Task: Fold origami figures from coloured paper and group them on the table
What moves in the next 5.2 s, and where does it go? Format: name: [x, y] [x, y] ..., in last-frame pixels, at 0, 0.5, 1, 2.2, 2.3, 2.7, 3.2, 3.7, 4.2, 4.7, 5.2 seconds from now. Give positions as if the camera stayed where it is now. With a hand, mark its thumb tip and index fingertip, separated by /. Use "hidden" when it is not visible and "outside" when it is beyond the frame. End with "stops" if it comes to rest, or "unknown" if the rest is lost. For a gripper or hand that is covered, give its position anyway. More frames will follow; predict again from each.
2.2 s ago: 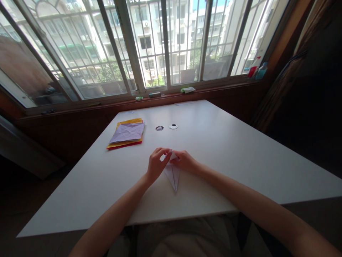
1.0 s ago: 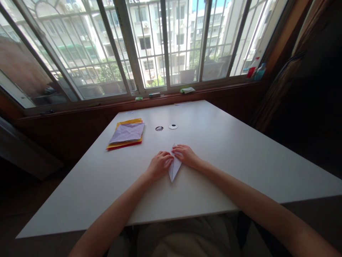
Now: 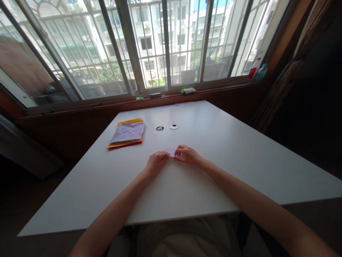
pale lavender origami paper crane: [172, 153] [171, 155] [172, 157] [171, 161] [172, 161] [173, 161] [173, 161] stops
left hand: [168, 156]/[171, 157] [167, 158]/[171, 157] [172, 160]/[173, 157] [172, 164]/[175, 159] [171, 161]/[175, 159] [169, 160]/[173, 157] [170, 160]/[173, 160] [171, 160]/[173, 160] [171, 160]/[173, 161] [170, 162]/[173, 162] [172, 163]/[173, 164]

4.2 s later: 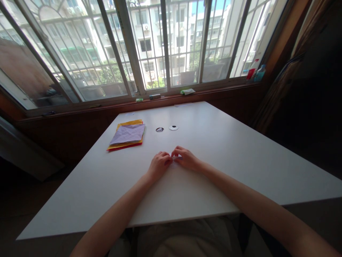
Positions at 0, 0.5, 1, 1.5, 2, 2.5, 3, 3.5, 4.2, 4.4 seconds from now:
pale lavender origami paper crane: [174, 160] [174, 160] [174, 160] [171, 156] [164, 149] [169, 154] stops
left hand: [171, 161]/[173, 162] [170, 163]/[173, 163] [172, 164]/[173, 165] [166, 159]/[168, 160] [162, 149]/[162, 148] [169, 154]/[167, 152] [170, 155]/[169, 152] stops
right hand: [177, 159]/[172, 158] [180, 160]/[174, 160] [178, 161]/[175, 164] [179, 151]/[174, 150] [181, 146]/[180, 145] [173, 154]/[176, 154] [174, 155]/[174, 153] [173, 155]/[173, 152] [173, 153]/[171, 158] [173, 154]/[170, 158]

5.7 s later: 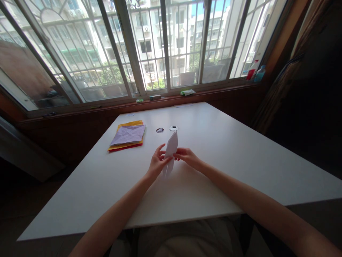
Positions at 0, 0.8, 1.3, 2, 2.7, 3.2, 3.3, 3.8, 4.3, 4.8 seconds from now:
pale lavender origami paper crane: [171, 152] [172, 153] [172, 153] [170, 154] [171, 154] [170, 148] [170, 148] [169, 150] [170, 142] [171, 148]
left hand: [172, 157]/[166, 144] [175, 160]/[175, 159] [171, 154]/[169, 148] [169, 155]/[169, 153] [172, 155]/[170, 151] [169, 153]/[169, 149] [169, 153]/[169, 149] [169, 154]/[170, 151] [170, 154]/[166, 148] [172, 155]/[171, 153]
right hand: [173, 155]/[171, 155] [174, 155]/[174, 155] [175, 151]/[180, 147] [174, 153]/[174, 152] [174, 154]/[173, 152] [177, 152]/[171, 147] [177, 152]/[171, 147] [177, 153]/[171, 150] [176, 152]/[176, 150] [173, 155]/[173, 153]

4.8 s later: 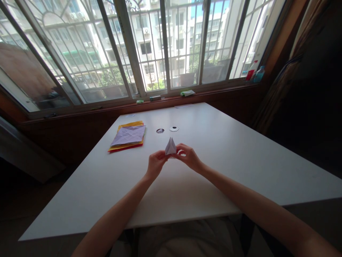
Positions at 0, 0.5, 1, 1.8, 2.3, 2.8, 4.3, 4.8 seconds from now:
pale lavender origami paper crane: [170, 148] [171, 153] [172, 153] [177, 163] [175, 157] [168, 151] [170, 152] [170, 155]
left hand: [171, 155]/[170, 154] [171, 155]/[169, 156] [176, 159]/[178, 161] [179, 167]/[182, 172] [177, 163]/[180, 166] [173, 159]/[174, 157] [165, 153]/[166, 153] [170, 155]/[170, 156]
right hand: [173, 155]/[172, 153] [173, 158]/[175, 157] [174, 154]/[174, 154] [176, 151]/[169, 151] [179, 146]/[171, 147] [175, 152]/[174, 151] [177, 151]/[176, 151] [175, 155]/[176, 158]

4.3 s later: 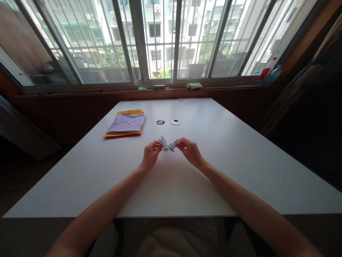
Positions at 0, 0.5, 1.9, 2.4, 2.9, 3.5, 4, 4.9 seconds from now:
pale lavender origami paper crane: [168, 146] [168, 149] [170, 141] [170, 144] [175, 149] [177, 158] [177, 160] [179, 152]
left hand: [163, 146]/[164, 146] [168, 149]/[168, 150] [162, 142]/[164, 141] [164, 144]/[164, 144] [172, 151]/[171, 153] [171, 151]/[174, 153] unknown
right hand: [177, 145]/[175, 145] [173, 150]/[174, 152] [179, 141]/[178, 141] [177, 143]/[178, 143] [173, 150]/[175, 138] [173, 152]/[174, 143] [174, 154]/[173, 144] [175, 149]/[179, 142]

